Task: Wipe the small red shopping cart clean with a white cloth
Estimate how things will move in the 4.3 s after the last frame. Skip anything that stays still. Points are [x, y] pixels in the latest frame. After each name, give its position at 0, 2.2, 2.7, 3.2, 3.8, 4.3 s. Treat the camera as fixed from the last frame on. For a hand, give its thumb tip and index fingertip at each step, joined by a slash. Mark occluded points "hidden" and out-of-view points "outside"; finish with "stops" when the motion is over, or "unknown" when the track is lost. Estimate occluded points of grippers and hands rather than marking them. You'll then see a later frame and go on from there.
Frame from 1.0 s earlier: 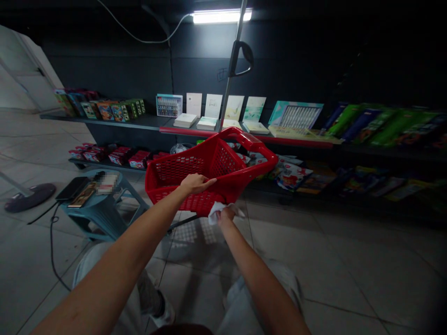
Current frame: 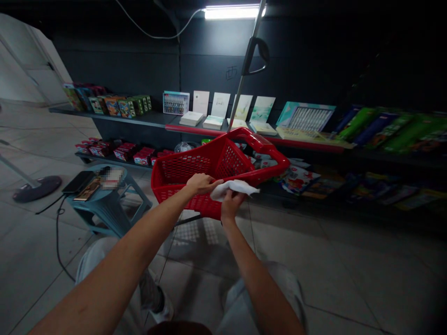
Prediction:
white cloth: [232, 189] [239, 187] [221, 186] [211, 189] [219, 171] [240, 156]
left hand: [222, 182]/[213, 187] [183, 176]/[182, 177] unknown
right hand: [230, 188]/[232, 183] [255, 190]/[246, 184] [233, 194]/[233, 186] [222, 194]/[221, 187] [228, 172]/[223, 167] [244, 156]/[246, 152]

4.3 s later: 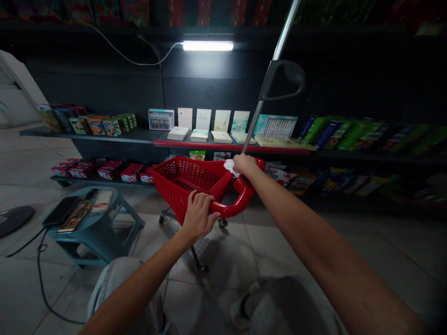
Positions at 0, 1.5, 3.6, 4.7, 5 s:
small red shopping cart: [203, 186] [204, 186] [192, 190] [183, 189] [179, 190]
white cloth: [230, 167] [240, 164] [159, 189] [213, 176] [202, 181]
left hand: [218, 212]/[217, 201] [192, 201]/[195, 195] unknown
right hand: [234, 167]/[235, 163] [250, 163]/[250, 164] [176, 207]/[162, 195] [222, 179]/[216, 175] [208, 186]/[205, 181]

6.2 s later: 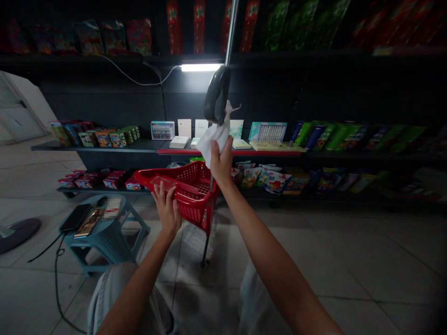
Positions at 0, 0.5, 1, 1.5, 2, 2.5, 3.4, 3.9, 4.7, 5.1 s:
small red shopping cart: [186, 193] [194, 193] [195, 191] [198, 191] [194, 193] [196, 191] [195, 193] [204, 193] [208, 188] [207, 186]
white cloth: [214, 138] [197, 171] [186, 177] [178, 185] [210, 188] [235, 193] [237, 190] [249, 187] [199, 207] [195, 204]
left hand: [176, 201]/[177, 188] [189, 205]/[186, 196] [179, 200]/[181, 188] [169, 196]/[171, 187] [153, 191]/[157, 182] [165, 190]/[164, 177] [171, 190]/[170, 178] [176, 187]/[169, 173] [185, 191]/[186, 180] [183, 193]/[187, 180]
right hand: [215, 143]/[217, 137] [198, 174]/[200, 170] [186, 184]/[190, 178] [180, 186]/[180, 184] [213, 191]/[213, 189] [238, 196]/[236, 193] [241, 194]/[240, 188] [247, 190]/[248, 191] [198, 207]/[199, 203] [193, 210]/[192, 203]

